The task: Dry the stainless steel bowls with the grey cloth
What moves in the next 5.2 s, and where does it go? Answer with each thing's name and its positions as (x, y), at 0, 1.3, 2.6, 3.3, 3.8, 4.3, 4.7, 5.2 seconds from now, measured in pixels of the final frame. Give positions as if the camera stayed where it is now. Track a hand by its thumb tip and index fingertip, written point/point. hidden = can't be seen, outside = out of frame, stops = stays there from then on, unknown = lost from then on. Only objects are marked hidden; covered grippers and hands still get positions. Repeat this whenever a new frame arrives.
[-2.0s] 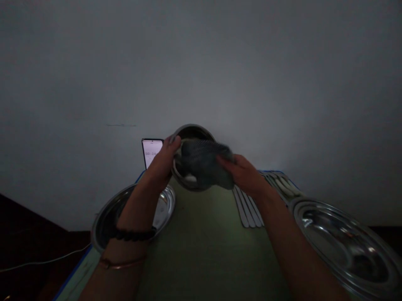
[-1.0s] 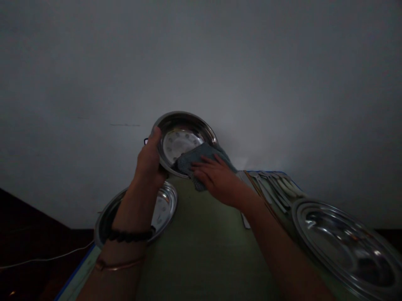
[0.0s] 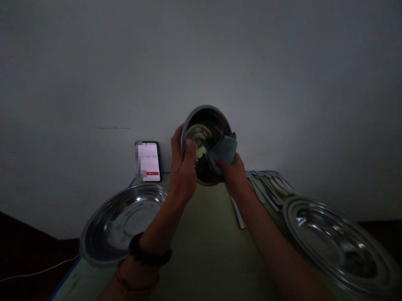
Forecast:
small stainless steel bowl: (207, 145) (192, 179) (209, 150) (197, 187) (196, 162) (192, 150) (194, 157) (199, 165)
grey cloth: (222, 153) (217, 170) (225, 164) (223, 173) (223, 158) (217, 161) (219, 165) (221, 170)
left hand: (190, 139)/(187, 126) (185, 176)/(189, 152) (200, 161)/(179, 117) (186, 188)/(194, 144) (182, 143)/(169, 124) (181, 147)/(183, 146) (188, 152)/(186, 143) (190, 158)/(191, 153)
right hand: (216, 157)/(224, 152) (213, 163)/(214, 158) (224, 152)/(222, 152) (217, 164)/(217, 160) (221, 154)/(225, 148) (227, 145)/(221, 142) (223, 155)/(225, 146) (227, 152)/(226, 150)

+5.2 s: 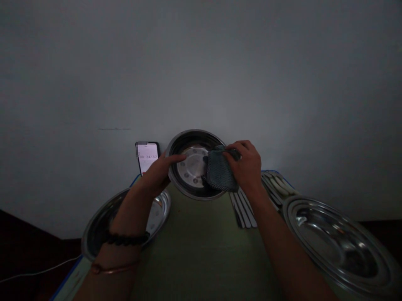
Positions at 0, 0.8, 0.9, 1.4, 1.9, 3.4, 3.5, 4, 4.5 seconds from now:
small stainless steel bowl: (198, 165) (197, 169) (195, 167) (200, 172) (195, 164) (200, 179) (199, 179) (197, 170) (194, 165)
grey cloth: (220, 170) (217, 172) (216, 168) (216, 169) (216, 164) (221, 181) (223, 184) (220, 178) (226, 158)
left hand: (190, 157)/(190, 152) (182, 147)/(192, 155) (181, 146)/(191, 154) (184, 151)/(192, 159) (176, 146)/(183, 154) (187, 153)/(196, 162) (187, 152)/(196, 160) (182, 147)/(191, 152) (176, 146)/(183, 151)
right hand: (226, 152)/(225, 150) (218, 199)/(207, 189) (228, 196)/(212, 187) (223, 156)/(219, 154) (231, 164)/(221, 163) (223, 156)/(221, 157) (220, 157)/(222, 162) (219, 157)/(233, 143) (236, 147)/(239, 154)

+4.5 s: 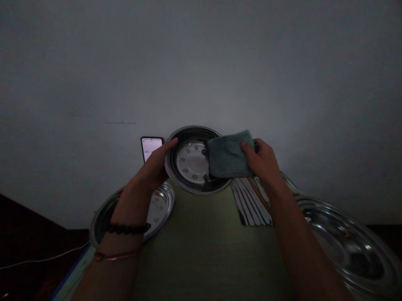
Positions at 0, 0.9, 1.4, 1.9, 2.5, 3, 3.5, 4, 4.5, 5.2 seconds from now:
small stainless steel bowl: (198, 160) (198, 149) (220, 151) (217, 143) (204, 171) (206, 150) (201, 158) (198, 176) (201, 144) (215, 133)
grey cloth: (231, 155) (221, 161) (234, 153) (240, 147) (226, 155) (231, 151) (227, 152) (224, 160) (226, 155) (238, 147)
left hand: (180, 141)/(187, 146) (179, 129)/(186, 129) (213, 137)/(209, 122) (193, 138)/(181, 115) (191, 159)/(198, 127) (196, 142)/(182, 116) (184, 145)/(181, 117) (188, 163)/(189, 127) (193, 151)/(169, 108) (191, 150)/(180, 109)
right hand: (241, 144)/(244, 151) (221, 158)/(228, 166) (228, 154)/(235, 154) (238, 144)/(238, 150) (226, 152)/(229, 154) (234, 147)/(235, 151) (228, 146)/(231, 150) (221, 155)/(226, 156) (227, 148)/(228, 150) (238, 140)/(237, 145)

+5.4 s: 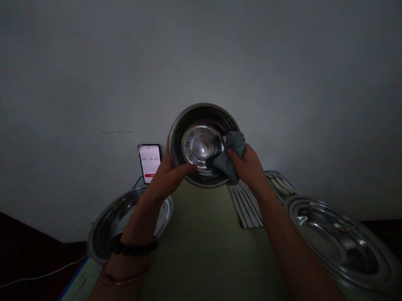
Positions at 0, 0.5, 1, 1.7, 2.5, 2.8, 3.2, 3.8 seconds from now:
small stainless steel bowl: (204, 145) (206, 151) (205, 179) (204, 149) (201, 149) (206, 177) (204, 168) (199, 164)
grey cloth: (229, 156) (233, 153) (227, 160) (229, 157) (225, 161) (227, 158) (222, 156) (214, 151)
left hand: (198, 166)/(190, 136) (193, 164)/(192, 140) (189, 179)/(197, 163) (199, 162)/(195, 139) (198, 158)/(172, 119) (191, 162)/(195, 134) (182, 143)/(184, 132) (175, 139)/(177, 131)
right hand: (229, 149)/(232, 151) (233, 146)/(234, 149) (226, 156)/(230, 156) (230, 151)/(232, 151) (228, 152)/(225, 153) (227, 151)/(228, 154) (221, 152)/(222, 145) (223, 162)/(215, 160)

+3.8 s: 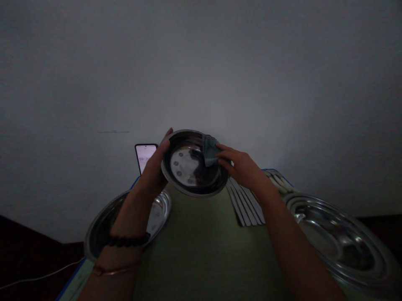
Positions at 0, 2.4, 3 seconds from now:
small stainless steel bowl: (195, 163) (216, 165) (203, 160)
grey cloth: (210, 150) (224, 154) (192, 183)
left hand: (170, 138)/(173, 130) (191, 139)/(205, 137) (172, 133)/(189, 136)
right hand: (219, 161)/(211, 159) (202, 162)/(207, 142) (189, 185)/(169, 184)

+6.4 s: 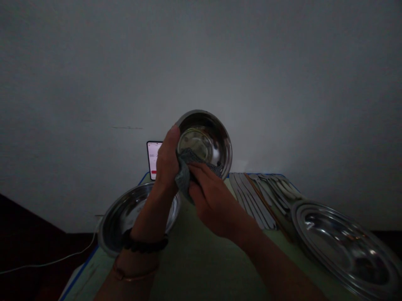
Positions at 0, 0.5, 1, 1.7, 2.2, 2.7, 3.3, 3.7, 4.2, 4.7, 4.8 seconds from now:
small stainless steel bowl: (202, 148) (193, 142) (235, 165) (197, 149) (226, 169) (212, 156) (197, 147) (201, 147) (222, 140) (216, 175) (213, 182)
grey cloth: (191, 171) (205, 168) (235, 157) (204, 174) (226, 161) (198, 178) (211, 172) (218, 164) (228, 158) stops
left hand: (176, 125)/(188, 127) (166, 127)/(176, 121) (214, 142)/(221, 134) (173, 127)/(183, 128) (208, 142)/(216, 141) (194, 133)/(202, 135) (170, 131)/(178, 131) (170, 131)/(184, 133) (215, 156)/(212, 130) (198, 140)/(208, 152) (197, 142)/(206, 157)
right hand: (188, 182)/(179, 168) (196, 181)/(192, 164) (217, 162)/(219, 145) (195, 186)/(190, 170) (212, 168)/(215, 150) (197, 186)/(185, 166) (209, 179)/(197, 174) (222, 171)/(211, 173) (217, 158)/(230, 157) (231, 158)/(234, 155) (231, 157)/(234, 156)

